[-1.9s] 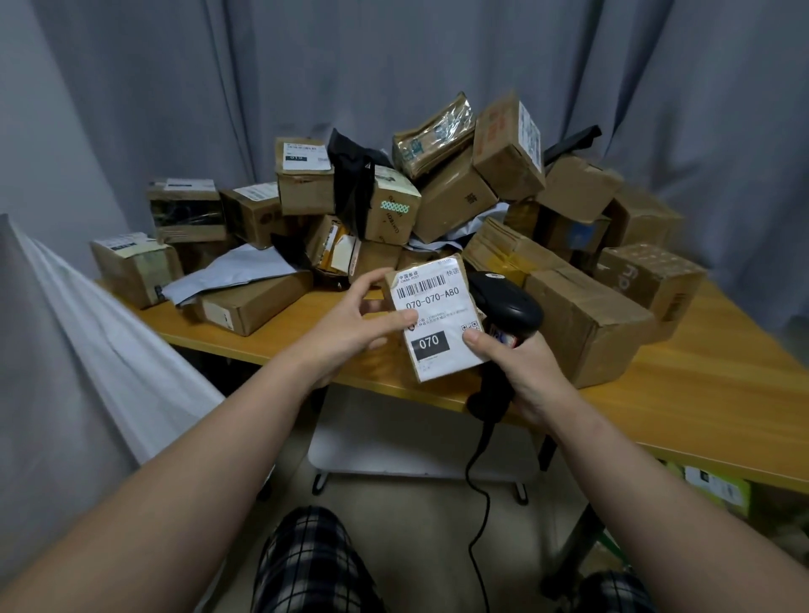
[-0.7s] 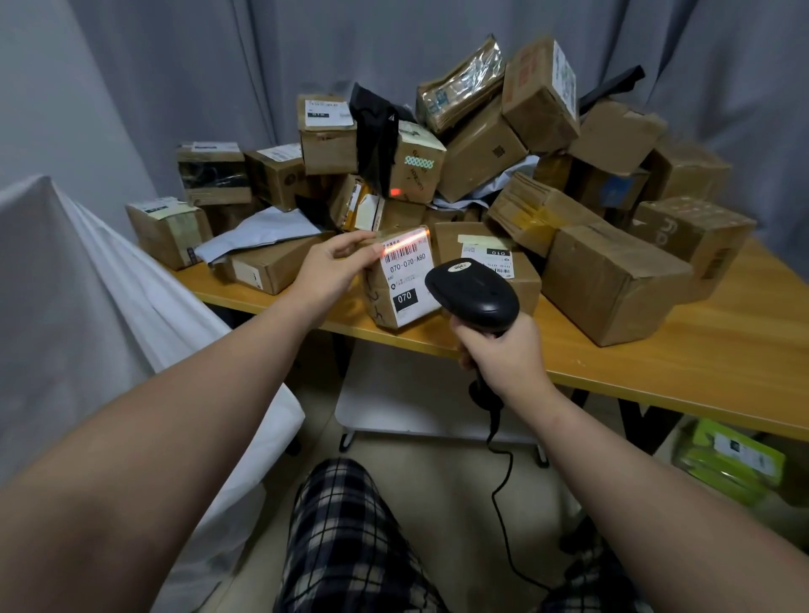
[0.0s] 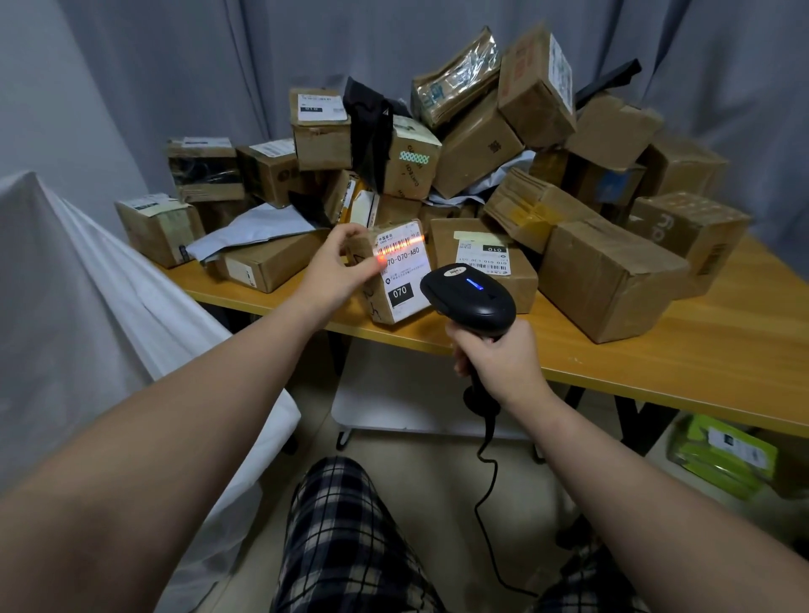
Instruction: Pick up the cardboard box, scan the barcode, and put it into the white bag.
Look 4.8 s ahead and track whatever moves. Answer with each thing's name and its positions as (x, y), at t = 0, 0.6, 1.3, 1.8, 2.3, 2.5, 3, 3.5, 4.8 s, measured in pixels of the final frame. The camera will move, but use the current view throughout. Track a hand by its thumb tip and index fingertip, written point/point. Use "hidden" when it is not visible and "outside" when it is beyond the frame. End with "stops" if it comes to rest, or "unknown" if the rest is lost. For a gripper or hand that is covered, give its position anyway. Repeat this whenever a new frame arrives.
black barcode scanner: (473, 319) (318, 298) (208, 384) (209, 391) (297, 316) (374, 298) (550, 271) (491, 279) (470, 276)
small cardboard box labeled 070: (393, 272) (222, 270) (150, 405) (157, 436) (168, 440) stops
cardboard box labeled 010 with pale tape: (484, 257) (484, 257) (484, 257) (484, 257) (484, 257) (484, 257) (475, 257) (408, 273) (391, 244)
left hand: (383, 254)/(371, 228) (231, 291)/(186, 256) (174, 412)/(131, 416) (156, 438)/(136, 441) (237, 334)/(219, 307) (315, 315)/(300, 285) (489, 283)/(488, 252) (428, 281)/(383, 263) (366, 224)/(330, 175)
right hand: (448, 327)/(450, 327) (302, 316)/(310, 324) (207, 404)/(211, 403) (215, 410)/(224, 411) (285, 334)/(303, 341) (361, 317)/(376, 324) (522, 272)/(527, 279) (462, 280)/(469, 261) (438, 280)/(445, 277)

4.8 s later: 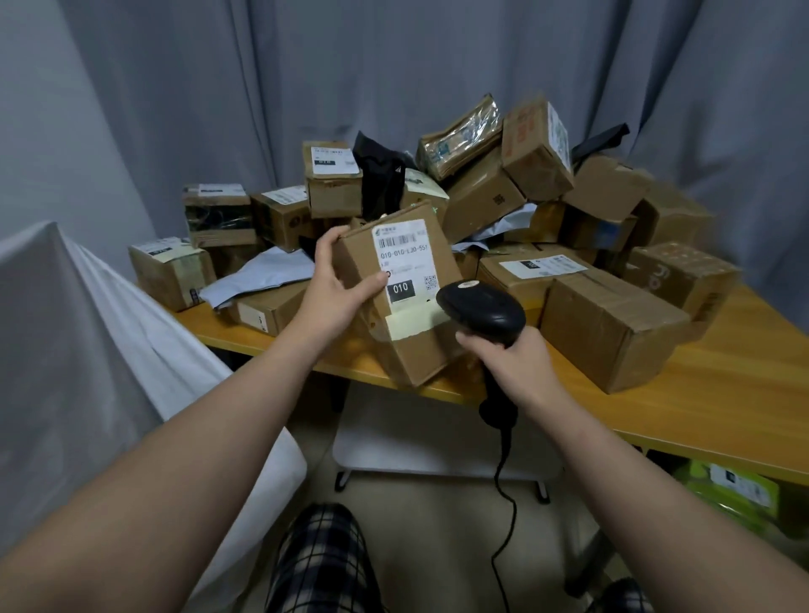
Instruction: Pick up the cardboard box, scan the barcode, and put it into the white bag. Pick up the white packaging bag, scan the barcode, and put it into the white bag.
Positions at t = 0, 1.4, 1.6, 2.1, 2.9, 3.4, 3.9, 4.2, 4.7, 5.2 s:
black barcode scanner: (487, 331) (463, 318) (442, 309) (217, 379) (226, 434) (239, 406) (337, 311) (363, 309) (417, 323) (458, 324)
cardboard box labeled 010 with pale tape: (404, 293) (391, 289) (380, 283) (131, 379) (183, 515) hidden hidden hidden hidden hidden
white packaging bag: (257, 274) (257, 274) (257, 274) (257, 274) (257, 274) (257, 274) (257, 274) (276, 269) (311, 302) (373, 317)
flat cardboard box with handwriting: (272, 307) (272, 307) (272, 307) (272, 307) (272, 307) (272, 307) (272, 307) (272, 307) (373, 326) (380, 331)
left hand: (385, 278)/(350, 232) (365, 263)/(341, 223) (351, 270)/(323, 229) (97, 398)/(40, 353) (192, 505)/(180, 508) (187, 427)/(181, 416) (278, 292)/(252, 259) (299, 294)/(273, 272) (362, 335)/(339, 294) (395, 369)/(397, 302)
right hand: (456, 334)/(463, 332) (437, 321)/(442, 331) (414, 313)/(421, 325) (191, 401)/(205, 401) (226, 448)/(240, 448) (232, 426)/(249, 424) (310, 313)/(326, 321) (337, 305)/(345, 312) (391, 316)/(396, 328) (432, 317)/(438, 331)

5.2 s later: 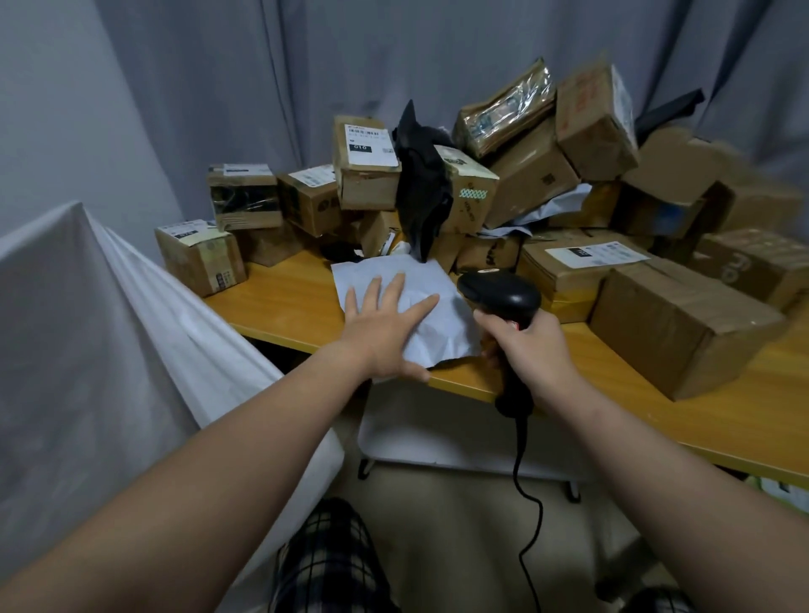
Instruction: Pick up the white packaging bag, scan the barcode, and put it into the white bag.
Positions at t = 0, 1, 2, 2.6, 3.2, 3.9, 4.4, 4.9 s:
black barcode scanner: (506, 319) (483, 296) (553, 268) (493, 304) (489, 312) (322, 349) (215, 413) (258, 407)
white packaging bag: (407, 307) (393, 201) (453, 243) (402, 222) (397, 226) (238, 290) (162, 421) hidden
left hand: (430, 365)/(434, 291) (350, 152)/(363, 150) (436, 279)/(428, 278) (409, 276)/(397, 266) (402, 275)/(389, 269) (238, 356)/(231, 345) (136, 470)/(133, 473) (187, 437)/(182, 426)
right hand: (475, 311)/(481, 325) (456, 277)/(470, 274) (496, 278)/(511, 256) (455, 300)/(465, 330) (453, 310)/(460, 325) (291, 361)/(309, 378) (206, 433)/(221, 432) (252, 429)/(273, 432)

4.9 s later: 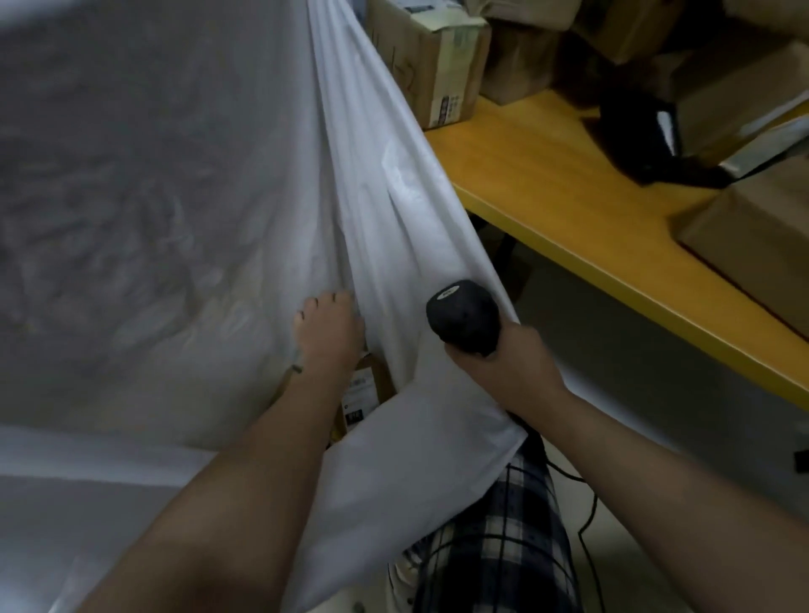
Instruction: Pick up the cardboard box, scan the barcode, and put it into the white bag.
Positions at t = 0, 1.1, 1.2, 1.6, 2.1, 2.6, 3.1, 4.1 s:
black barcode scanner: (464, 319) outside outside outside outside outside outside outside
flat cardboard box with handwriting: (756, 243) (777, 272) (759, 283) outside outside outside outside outside
left hand: (354, 312)/(347, 294) outside outside outside outside outside outside outside
right hand: (449, 343)/(480, 360) outside outside outside outside outside unknown

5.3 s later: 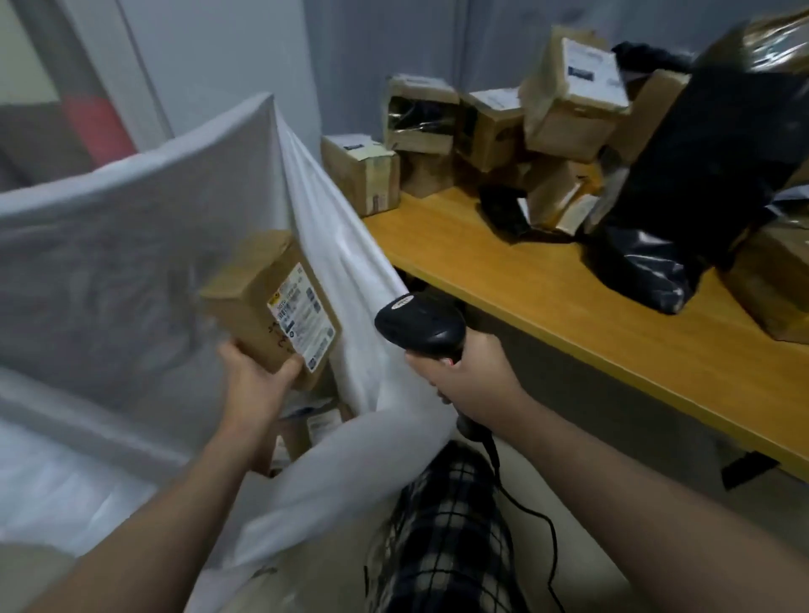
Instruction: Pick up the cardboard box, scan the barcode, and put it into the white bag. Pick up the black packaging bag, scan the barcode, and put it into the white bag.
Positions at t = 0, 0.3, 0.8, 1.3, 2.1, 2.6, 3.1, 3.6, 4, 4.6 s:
black barcode scanner: (426, 335) (378, 339) (385, 344) (617, 310) outside outside (801, 380) (800, 376) outside outside
flat cardboard box with handwriting: (273, 310) (299, 338) (310, 370) (321, 404) stops
black packaging bag: (702, 183) (702, 183) (702, 183) (702, 183) (683, 177) (654, 260) (667, 332) (672, 330) (710, 229) (723, 242)
left hand: (301, 357)/(254, 339) (300, 369)/(278, 350) (316, 356)/(306, 338) (504, 297)/(494, 253) (658, 280)/(614, 227) (606, 280)/(626, 257) (654, 305)/(597, 308) (605, 301)/(606, 296) (610, 233)/(614, 237) (626, 251)/(634, 249)
right hand: (406, 355)/(420, 356) (370, 355)/(386, 362) (379, 361)/(397, 366) (580, 307)/(594, 329) outside/(802, 362) outside/(800, 371) (776, 348)/(759, 362) (772, 343)/(765, 361) (792, 303)/(803, 322) (786, 313)/(808, 349)

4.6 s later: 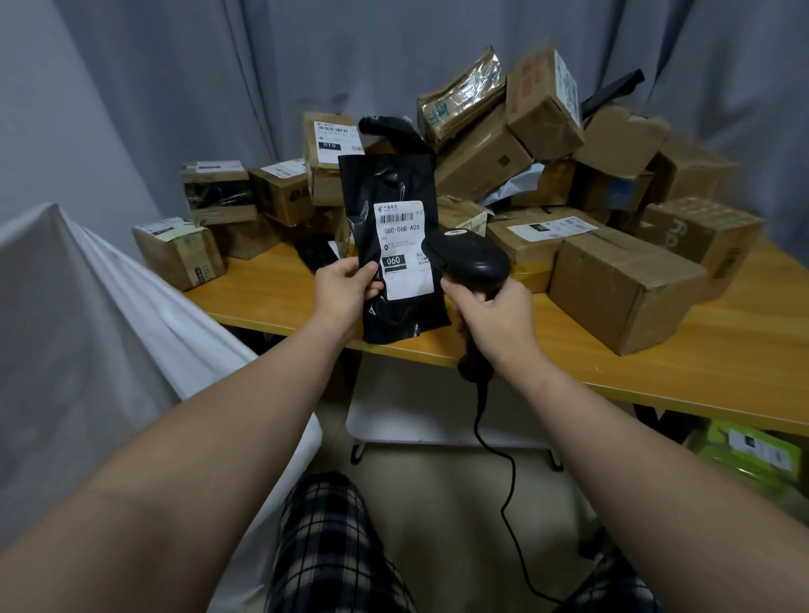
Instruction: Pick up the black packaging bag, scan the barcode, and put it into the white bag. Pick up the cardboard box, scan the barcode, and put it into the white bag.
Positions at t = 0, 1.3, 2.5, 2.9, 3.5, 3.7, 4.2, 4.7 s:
black barcode scanner: (470, 281) (269, 334) (242, 390) (356, 329) (534, 267) (531, 268) (498, 298) (483, 303)
black packaging bag: (394, 246) (192, 311) (127, 490) (126, 492) hidden hidden hidden hidden
small cardboard box labeled 122: (461, 219) (461, 219) (461, 219) (461, 219) (451, 242) (447, 245) (442, 287) (421, 276)
left hand: (371, 266)/(379, 263) (172, 345)/(179, 340) (191, 433)/(194, 439) (297, 332)/(295, 312) (471, 229)/(435, 190) (461, 247)/(434, 204) (427, 265)/(406, 239) (433, 297)/(385, 229)
right hand: (444, 281)/(455, 299) (256, 351)/(274, 368) (235, 407)/(259, 409) (338, 337)/(365, 348) (512, 253)/(514, 267) (508, 255)/(510, 266) (471, 299)/(479, 284) (452, 306)/(464, 307)

